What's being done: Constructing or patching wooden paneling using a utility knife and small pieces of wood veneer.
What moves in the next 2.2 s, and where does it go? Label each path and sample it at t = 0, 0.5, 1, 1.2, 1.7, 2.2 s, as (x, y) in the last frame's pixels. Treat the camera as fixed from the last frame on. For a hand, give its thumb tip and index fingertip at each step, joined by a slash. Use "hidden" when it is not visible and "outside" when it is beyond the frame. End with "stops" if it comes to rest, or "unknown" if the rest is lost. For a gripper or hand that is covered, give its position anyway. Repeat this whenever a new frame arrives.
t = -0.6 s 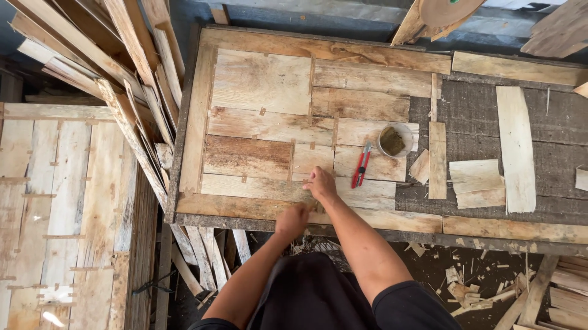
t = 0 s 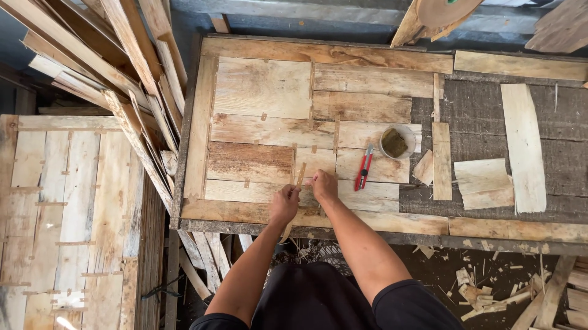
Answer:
thin brown paper tape strip: (294, 197) (304, 204) (306, 205) (306, 205) (307, 204) hidden
left hand: (298, 188)/(299, 191) (305, 196)/(305, 202) (307, 196)/(309, 203) (307, 196)/(310, 203) (307, 195)/(310, 204) (315, 197)/(314, 201)
right hand: (306, 182)/(316, 180) (313, 171)/(316, 171) (307, 173)/(316, 172) (306, 173)/(316, 171) (306, 177)/(317, 170) (314, 169)/(318, 172)

